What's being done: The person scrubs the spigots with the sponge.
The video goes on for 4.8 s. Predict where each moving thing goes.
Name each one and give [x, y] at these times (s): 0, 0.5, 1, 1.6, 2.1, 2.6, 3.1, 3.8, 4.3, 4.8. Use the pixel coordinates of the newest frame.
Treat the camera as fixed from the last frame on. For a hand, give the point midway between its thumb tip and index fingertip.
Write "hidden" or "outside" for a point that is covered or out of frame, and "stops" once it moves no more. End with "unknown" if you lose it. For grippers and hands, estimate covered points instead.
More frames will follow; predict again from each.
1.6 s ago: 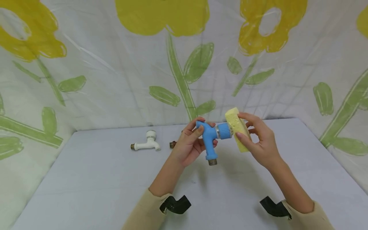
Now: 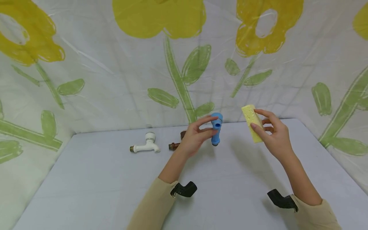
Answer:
blue spigot: [217, 127] [223, 131] [223, 135] [223, 141] [224, 142] [221, 145] stops
brown spigot: [179, 144] [179, 144] [179, 144] [179, 144] [179, 144] [179, 144] [179, 144] [183, 143] [184, 143] [185, 136]
yellow sponge: [253, 123] [256, 123] [256, 123] [256, 123] [255, 124] [250, 124] [234, 124] [220, 124] [219, 126] [220, 128]
left hand: [214, 126] [222, 129] [222, 133] [224, 139] [223, 139] [214, 135] [191, 134] [178, 144] [178, 145] [179, 139]
right hand: [251, 118] [253, 117] [254, 117] [254, 118] [253, 118] [247, 119] [231, 119] [217, 119] [216, 122] [217, 124]

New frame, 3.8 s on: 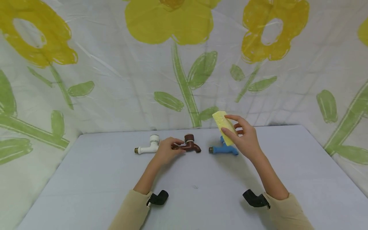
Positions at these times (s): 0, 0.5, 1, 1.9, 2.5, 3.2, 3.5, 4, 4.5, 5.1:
brown spigot: [189, 146] [189, 145] [192, 138] [197, 134] [197, 133] [198, 131] stops
yellow sponge: [224, 128] [223, 130] [224, 132] [215, 140] [213, 140] [211, 136] [215, 134] [215, 134] [210, 136] [210, 139]
left hand: [182, 147] [182, 148] [183, 142] [189, 138] [190, 137] [191, 135] [189, 135] [189, 135] [191, 135] [190, 132]
right hand: [221, 123] [220, 126] [221, 128] [210, 137] [207, 140] [207, 137] [209, 136] [209, 136] [204, 140] [206, 135]

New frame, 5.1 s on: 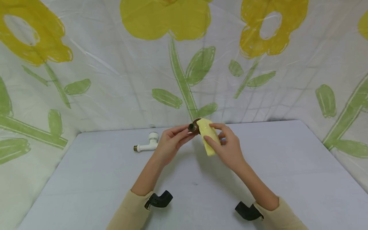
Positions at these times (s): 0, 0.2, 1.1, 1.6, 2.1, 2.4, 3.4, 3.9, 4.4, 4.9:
brown spigot: [195, 128] [198, 132] [198, 140] [197, 143] [200, 147] [196, 152] [187, 135] stops
yellow sponge: [209, 136] [209, 137] [211, 136] [212, 136] [210, 136] [208, 137] [216, 134] [215, 133] [208, 134] [204, 138]
left hand: [188, 129] [191, 132] [196, 136] [197, 139] [196, 140] [194, 140] [184, 126] stops
right hand: [204, 132] [205, 131] [210, 129] [211, 129] [209, 129] [207, 131] [215, 127] [208, 131] [203, 136] [199, 141]

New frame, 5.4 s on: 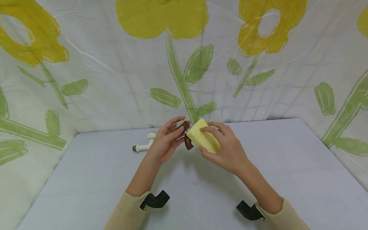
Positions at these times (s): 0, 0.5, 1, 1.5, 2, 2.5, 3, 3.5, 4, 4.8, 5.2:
brown spigot: [187, 135] [188, 135] [189, 135] [191, 132] [187, 128] [185, 129] [186, 135] [194, 133] [194, 132] [190, 127] [190, 126]
right hand: [199, 140] [200, 139] [201, 137] [202, 137] [200, 141] [199, 142] [202, 134] [206, 128] [206, 128] [200, 134] [199, 135]

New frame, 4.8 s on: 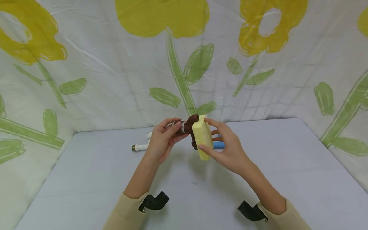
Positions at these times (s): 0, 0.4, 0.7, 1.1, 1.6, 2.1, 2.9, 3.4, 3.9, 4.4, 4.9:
brown spigot: [190, 127] [190, 126] [188, 125] [186, 124] [187, 124] [186, 123] [194, 139] [198, 137] [198, 139] [198, 141] [201, 142]
yellow sponge: [202, 137] [202, 137] [201, 139] [203, 145] [204, 151] [203, 148] [204, 140] [208, 133] [210, 132] [209, 132] [214, 129]
left hand: [178, 123] [177, 122] [176, 121] [173, 120] [173, 119] [173, 118] [187, 126] [193, 126] [194, 132] [197, 137] [199, 138]
right hand: [200, 134] [199, 135] [198, 136] [198, 142] [199, 146] [199, 144] [201, 132] [207, 127] [208, 127] [208, 127] [213, 123]

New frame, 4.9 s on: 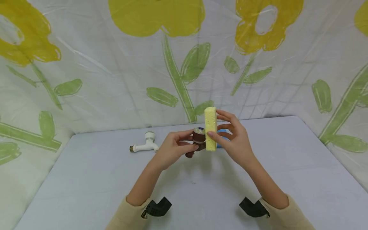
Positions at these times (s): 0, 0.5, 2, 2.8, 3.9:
yellow sponge: [211, 128] [216, 124] [220, 121] [215, 129] [217, 141]
left hand: [196, 138] [199, 139] [193, 138] [189, 135] [194, 144]
right hand: [211, 123] [217, 118] [222, 116] [208, 134] [209, 143]

